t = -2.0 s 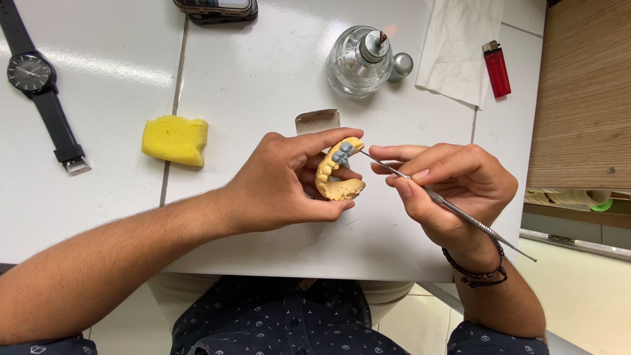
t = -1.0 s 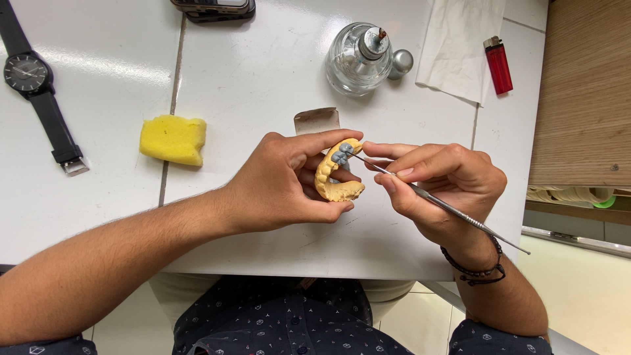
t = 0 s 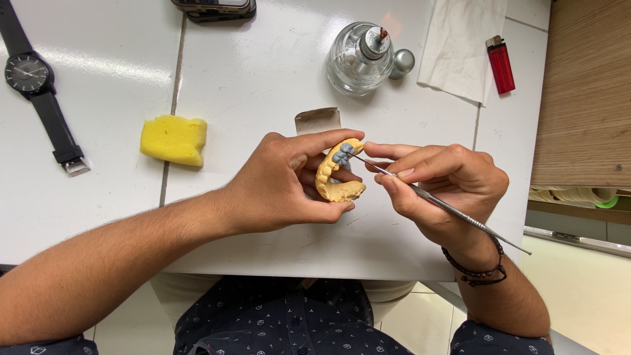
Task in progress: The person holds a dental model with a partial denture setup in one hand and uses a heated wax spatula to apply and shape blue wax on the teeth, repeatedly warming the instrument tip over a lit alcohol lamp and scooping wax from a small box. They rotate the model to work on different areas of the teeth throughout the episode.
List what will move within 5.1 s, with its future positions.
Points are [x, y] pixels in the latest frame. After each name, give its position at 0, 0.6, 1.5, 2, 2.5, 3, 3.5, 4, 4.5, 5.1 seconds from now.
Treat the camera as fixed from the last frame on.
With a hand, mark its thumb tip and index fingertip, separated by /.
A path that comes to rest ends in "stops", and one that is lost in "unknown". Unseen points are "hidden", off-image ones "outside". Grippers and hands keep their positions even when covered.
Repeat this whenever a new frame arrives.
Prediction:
yellow dental model with blue wax: [335, 171] [336, 172] [335, 172] [335, 170] [334, 171] [334, 170] [331, 159] [331, 153] [332, 154] [292, 95]
metal wax spatula: [439, 202] [443, 204] [443, 205] [439, 203] [438, 204] [461, 183] [451, 108] [426, 99] [425, 100] [432, 177]
left hand: [345, 208]/[364, 134] [345, 208]/[365, 133] [344, 209]/[364, 132] [343, 208]/[363, 132] [344, 207]/[363, 133] [344, 207]/[364, 132] [343, 197]/[354, 120] [341, 192]/[353, 118] [342, 195]/[355, 119] [314, 125]/[293, 55]
right hand: [384, 173]/[404, 175] [385, 174]/[406, 174] [387, 172]/[407, 174] [385, 171]/[405, 173] [383, 174]/[403, 174] [429, 150]/[447, 152] [449, 96]/[446, 88] [416, 102]/[423, 83] [417, 103]/[423, 84] [393, 175]/[419, 180]

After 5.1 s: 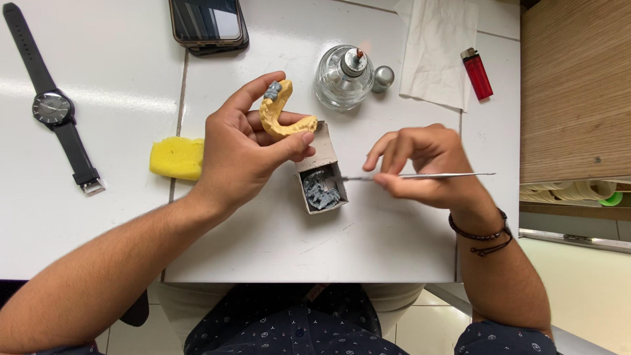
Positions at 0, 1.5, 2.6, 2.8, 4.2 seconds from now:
yellow dental model with blue wax: [282, 111] [329, 183] stops
metal wax spatula: [416, 177] [429, 179] [428, 180] stops
left hand: [303, 136]/[282, 76] [340, 216]/[343, 154] stops
right hand: [380, 178]/[405, 180] [389, 160]/[403, 166] [385, 163]/[401, 168] [387, 162]/[402, 168] [382, 169]/[397, 172]

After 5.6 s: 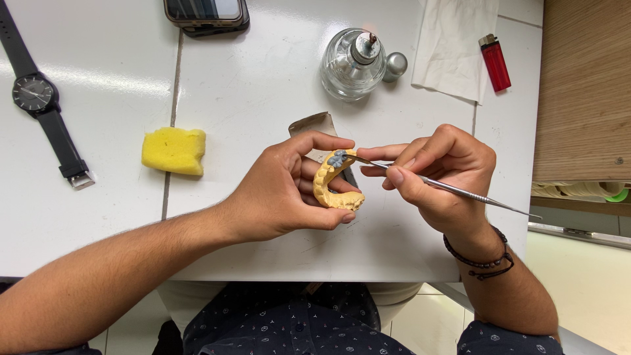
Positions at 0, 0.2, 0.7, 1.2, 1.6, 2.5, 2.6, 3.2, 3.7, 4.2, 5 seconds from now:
metal wax spatula: [442, 185] [444, 185] [446, 186] [443, 182] [447, 184] [445, 184] [444, 184] [446, 186] [446, 186] [444, 184] [475, 152]
left hand: [345, 217]/[351, 149] [344, 217]/[351, 151] [344, 217]/[352, 149] [344, 217]/[352, 148] [345, 218]/[352, 149] [345, 219]/[352, 148] [343, 219]/[353, 148] [343, 219]/[351, 150] [343, 219]/[351, 150] [344, 219]/[352, 148] [342, 212]/[361, 139]
right hand: [398, 165]/[413, 171] [398, 166]/[414, 172] [400, 166]/[415, 172] [398, 161]/[413, 167] [400, 160]/[417, 166] [399, 161]/[416, 168] [400, 162]/[416, 166] [399, 162]/[416, 169] [399, 161]/[415, 168] [400, 161]/[416, 166] [445, 126]/[463, 135]

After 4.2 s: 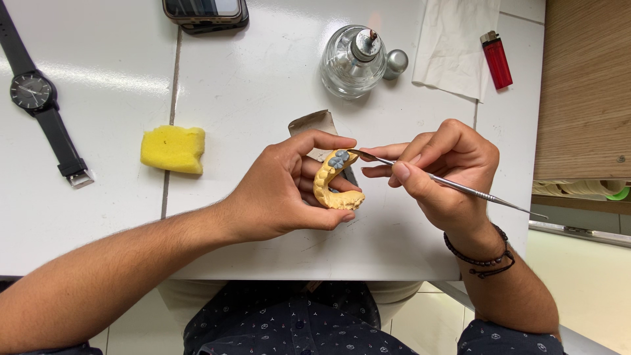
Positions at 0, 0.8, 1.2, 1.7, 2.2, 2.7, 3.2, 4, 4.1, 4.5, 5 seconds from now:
yellow dental model with blue wax: [333, 180] [335, 175] [337, 178] [342, 191] [334, 180] [336, 184] [341, 185] [300, 136] [299, 137] [302, 149] [290, 130]
metal wax spatula: [447, 182] [478, 151] [444, 122] [429, 114] [426, 119] [425, 119] [426, 119] [420, 91] [420, 90] [420, 90] [428, 142]
left hand: [345, 218]/[354, 146] [343, 211]/[363, 137] [339, 210]/[369, 144] [344, 221]/[377, 167] [344, 217]/[355, 151] [338, 214]/[368, 156] [332, 210]/[374, 159] [333, 165]/[334, 126] [334, 163]/[332, 129] [333, 166]/[338, 140] [322, 144]/[323, 121]
right hand: [402, 159]/[418, 164] [448, 124]/[466, 133] [440, 113]/[435, 104] [424, 116]/[423, 109] [417, 113]/[417, 100] [414, 113]/[416, 102] [416, 113]/[417, 102] [413, 102]/[416, 77] [413, 102]/[416, 77] [414, 102]/[417, 77] [405, 149]/[410, 143]

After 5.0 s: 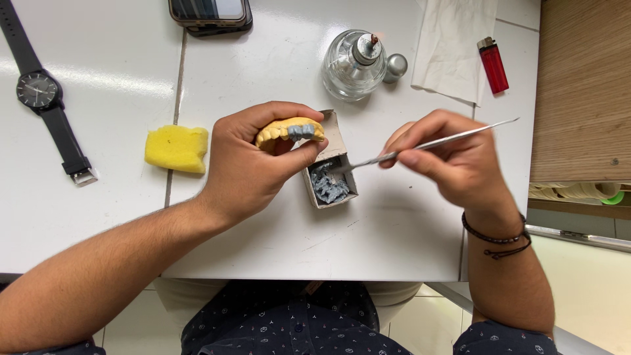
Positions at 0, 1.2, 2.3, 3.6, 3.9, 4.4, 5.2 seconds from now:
yellow dental model with blue wax: [290, 133] [293, 138] [301, 139] [322, 197] stops
metal wax spatula: [424, 146] [401, 157] [446, 74] [452, 212] stops
left hand: [321, 147]/[322, 125] [323, 151]/[324, 128] [329, 156]/[332, 132] [340, 206]/[341, 190] stops
right hand: [402, 152]/[407, 146] [382, 159]/[394, 161] [441, 72]/[437, 60] [394, 201]/[422, 207] stops

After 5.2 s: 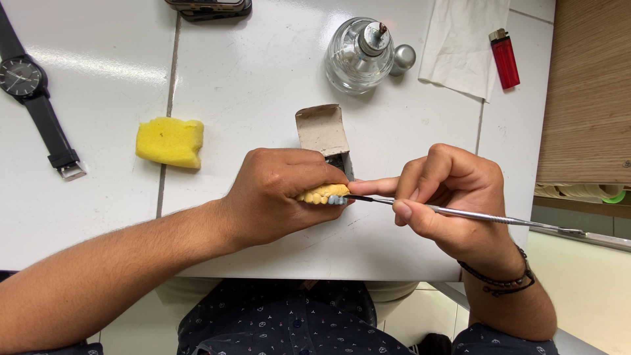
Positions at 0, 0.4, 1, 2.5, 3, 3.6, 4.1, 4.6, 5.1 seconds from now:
yellow dental model with blue wax: [323, 194] [323, 194] [324, 195] [325, 194] [325, 194] [322, 193] [315, 169] [307, 151] [302, 144]
metal wax spatula: [459, 213] [459, 212] [459, 215] [458, 212] [455, 217] [473, 168] [455, 102] [438, 95] [431, 98]
left hand: [343, 205]/[343, 188] [344, 206]/[343, 189] [339, 203]/[341, 184] [340, 201]/[341, 184] [339, 203]/[340, 184] [347, 204]/[340, 189] [347, 191]/[336, 170] [341, 169]/[331, 152] [339, 162]/[328, 145]
right hand: [400, 198]/[427, 206] [401, 197]/[427, 204] [401, 200]/[426, 207] [399, 195]/[423, 205] [398, 201]/[421, 210] [433, 145]/[453, 147] [451, 94]/[451, 86] [445, 101]/[439, 82] [442, 101]/[433, 85]

